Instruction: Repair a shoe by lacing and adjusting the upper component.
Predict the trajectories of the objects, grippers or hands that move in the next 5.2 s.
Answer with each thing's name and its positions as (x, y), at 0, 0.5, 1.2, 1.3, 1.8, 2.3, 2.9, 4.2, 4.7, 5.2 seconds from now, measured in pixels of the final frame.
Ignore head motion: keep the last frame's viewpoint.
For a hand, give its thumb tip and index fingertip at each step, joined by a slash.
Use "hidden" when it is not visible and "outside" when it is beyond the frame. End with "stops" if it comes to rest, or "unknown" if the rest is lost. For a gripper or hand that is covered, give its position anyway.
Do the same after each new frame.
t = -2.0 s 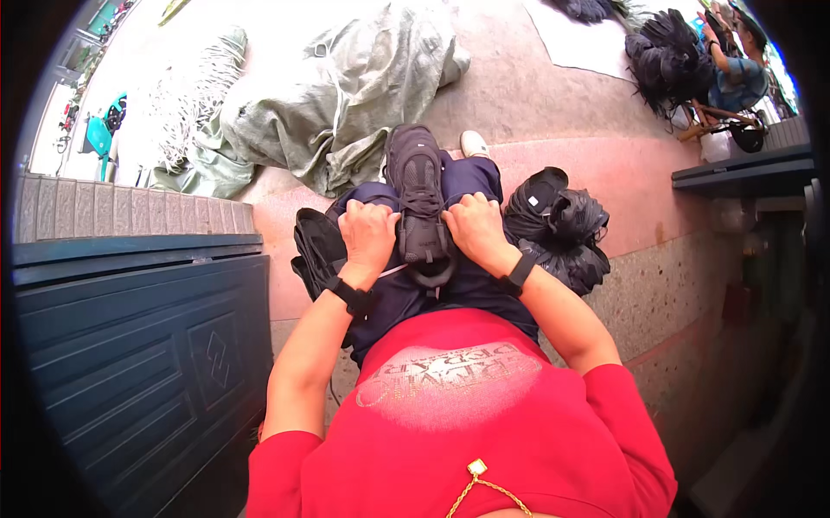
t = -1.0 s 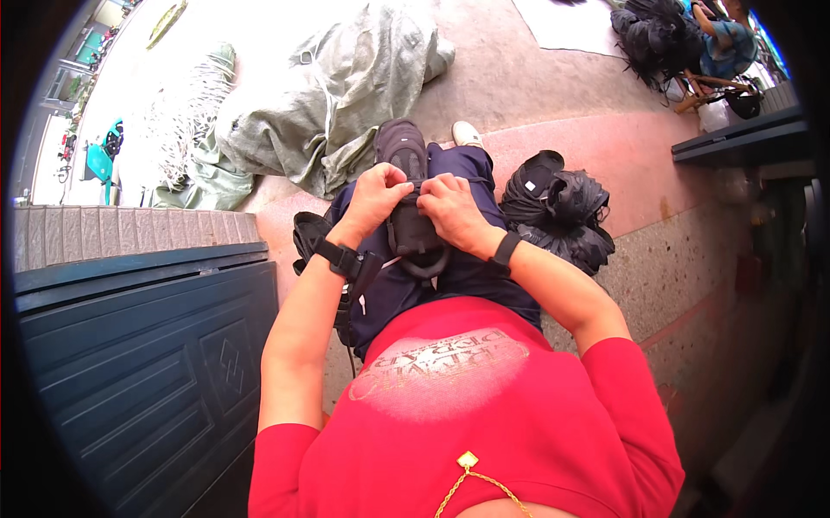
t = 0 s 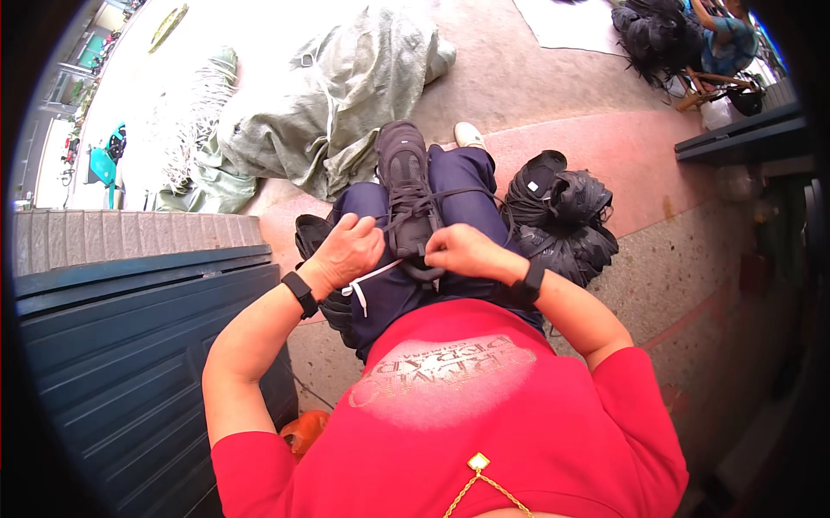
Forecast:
black shoelace: (410, 207) (400, 192) (436, 193) (442, 203) (392, 208) (405, 203) stops
left hand: (371, 246)/(371, 236) (332, 217)/(330, 205) (390, 198)/(390, 193) (408, 196)/(406, 192) (305, 144)/(314, 158) (226, 198)/(229, 198) (404, 214)/(404, 211) (396, 208)/(399, 206) (395, 213)/(394, 212) (394, 209)/(393, 215)
right hand: (430, 255)/(430, 251) (401, 217)/(401, 215) (770, 134)/(768, 149) (787, 166)/(784, 179) (632, 87)/(621, 87) (429, 220)/(429, 216) (421, 214)/(420, 213) (423, 201)/(419, 202) stops

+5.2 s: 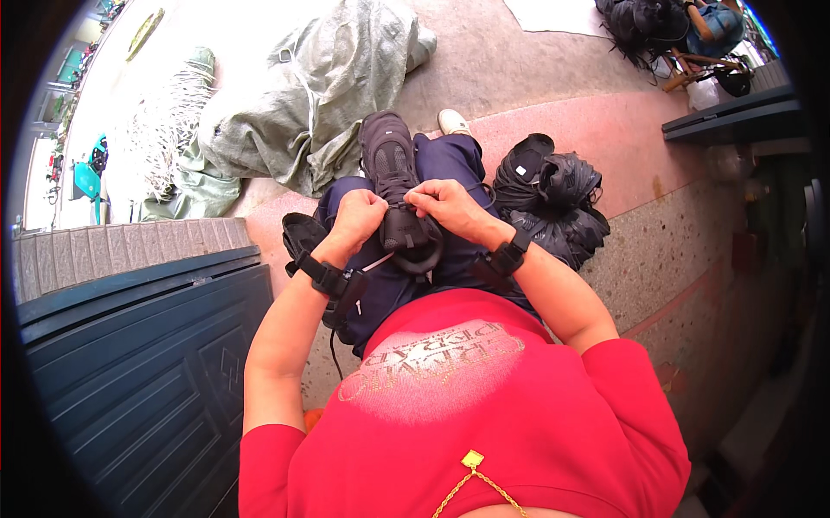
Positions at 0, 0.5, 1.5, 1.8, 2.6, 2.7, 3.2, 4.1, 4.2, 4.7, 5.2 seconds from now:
left hand: (382, 205)/(382, 211) (396, 209)/(391, 207) (375, 194)/(373, 194) (165, 245)/(166, 242) (365, 222)/(359, 217) (365, 227)/(358, 218) (370, 216)/(366, 212) (235, 184)/(236, 191) (170, 192)/(173, 192) (338, 220)/(340, 219) (377, 217)/(374, 213)
right hand: (410, 199)/(406, 203) (406, 195)/(402, 200) (434, 203)/(426, 195) (658, 188)/(656, 184) (423, 204)/(413, 188) (416, 199)/(403, 187) (419, 204)/(410, 190) (440, 192)/(442, 208) (438, 207)/(438, 218) (436, 205)/(439, 206) (431, 208)/(431, 204)

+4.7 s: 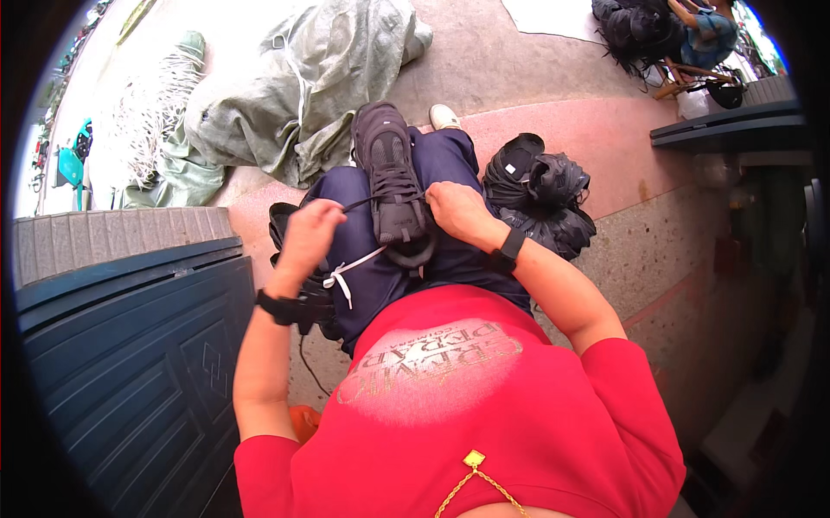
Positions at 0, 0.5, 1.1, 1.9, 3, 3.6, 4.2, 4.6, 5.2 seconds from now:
left hand: (333, 210)/(334, 209) (372, 209)/(369, 205) (378, 216)/(371, 206) (417, 135)/(408, 124) (371, 200)/(369, 179) (419, 198)/(425, 180) (191, 149)/(199, 154) (359, 208)/(363, 215) (364, 214)/(363, 215)
right hand: (433, 199)/(435, 200) (428, 202)/(428, 198) (434, 206)/(434, 196) (421, 204)/(418, 196) (389, 215)/(394, 212) outside (586, 88)/(570, 82) (439, 202)/(439, 203) (435, 200)/(432, 198)

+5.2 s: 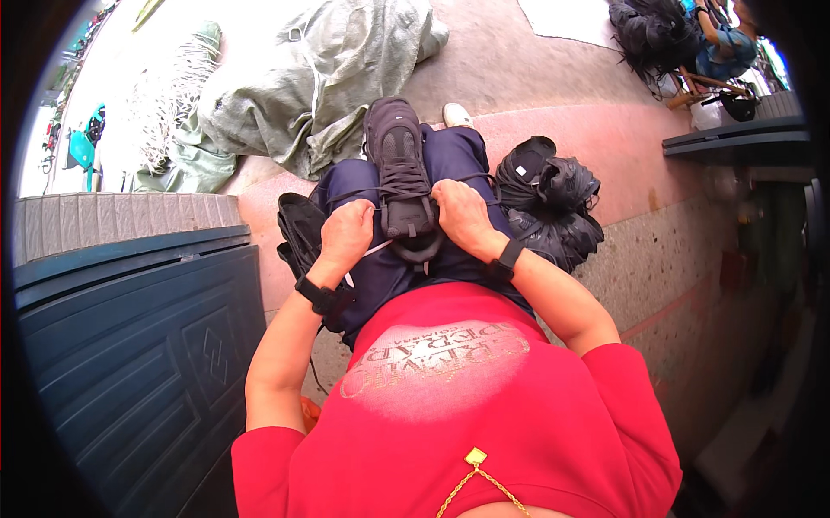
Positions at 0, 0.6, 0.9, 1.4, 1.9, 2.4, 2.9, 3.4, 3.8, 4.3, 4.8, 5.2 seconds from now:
black shoe upper: (402, 177) (402, 176) (404, 176) (408, 178) (404, 176) (402, 176) (401, 177) (404, 175) (406, 173) (407, 204) (409, 186) (405, 177)
black shoelace: (405, 186) (405, 184) (408, 185) (411, 185) (428, 190) (405, 186) (404, 190) (414, 185) (439, 168) (420, 190) (418, 159) (408, 186)
left hand: (370, 208)/(369, 208) (382, 214)/(372, 209) (388, 209)/(383, 198) (418, 161)/(413, 152) (378, 169)/(374, 166) (375, 200)/(369, 210) (356, 203)/(356, 201) (393, 180)/(390, 176) (431, 184)/(435, 182) (434, 182)/(441, 177) (422, 171)/(428, 175) (269, 137)/(282, 140)
right hand: (441, 196)/(438, 194) (431, 210)/(438, 201) (446, 199)/(447, 193) (424, 198)/(420, 189) (684, 84)/(655, 53) (411, 217)/(411, 214) (392, 223)/(400, 221) (552, 53)/(580, 109) (463, 85)/(462, 120) (474, 65)/(480, 106) (510, 34)/(499, 59) (484, 164)/(479, 161)

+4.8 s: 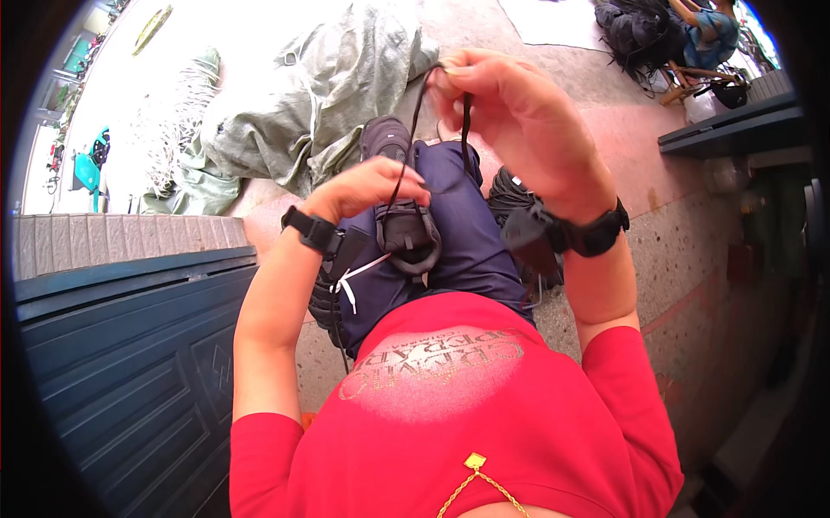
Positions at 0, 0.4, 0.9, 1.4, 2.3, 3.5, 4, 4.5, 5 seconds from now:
black shoelace: (403, 175) (401, 202) (400, 205) (401, 203) stops
black shoelace: hidden hidden hidden hidden hidden hidden hidden (490, 227) (529, 188)
left hand: (412, 186)/(418, 190) (266, 161)/(280, 163) (366, 239)/(368, 234) (368, 236)/(368, 235) (380, 237)/(377, 226) (347, 216)/(345, 216) (341, 217)/(337, 219) (339, 217)/(337, 219) (414, 193)/(413, 159)
right hand: (471, 48)/(460, 75) (473, 176)/(469, 173) (440, 222)/(442, 221) (430, 224)/(431, 220) (437, 222)/(432, 215) (511, 245)/(511, 243) (503, 205)/(503, 204) (495, 208)/(495, 210) (492, 205)/(492, 203)

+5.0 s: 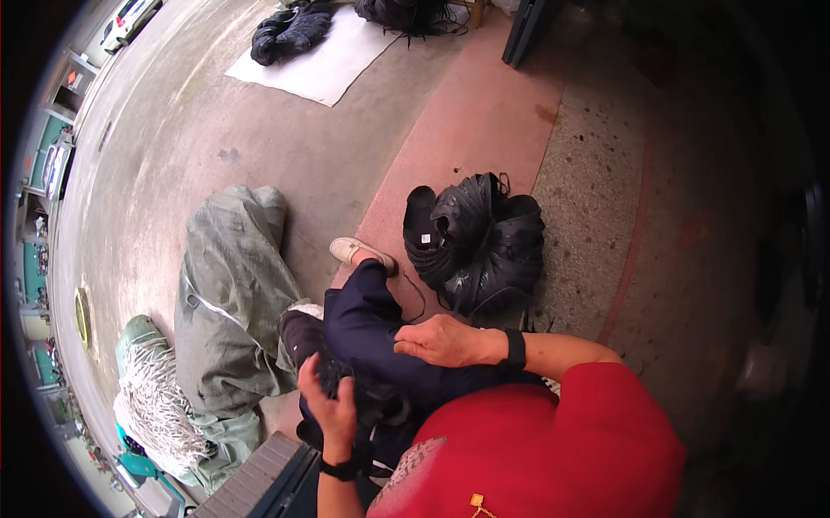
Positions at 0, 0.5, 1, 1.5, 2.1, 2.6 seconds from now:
black shoelace: (418, 300) (407, 379) (470, 377) (394, 372) (407, 352) (409, 353)
left hand: (345, 388)/(320, 367) (273, 444)/(284, 442) (231, 471)/(240, 468) (369, 448)/(379, 445) (387, 444)/(394, 444) (386, 431)/(394, 438)
right hand: (401, 350)/(402, 343) (540, 283)/(536, 278) (710, 124)/(697, 129) (640, 252)/(639, 246) (479, 250)/(475, 248) (469, 260)/(467, 255)

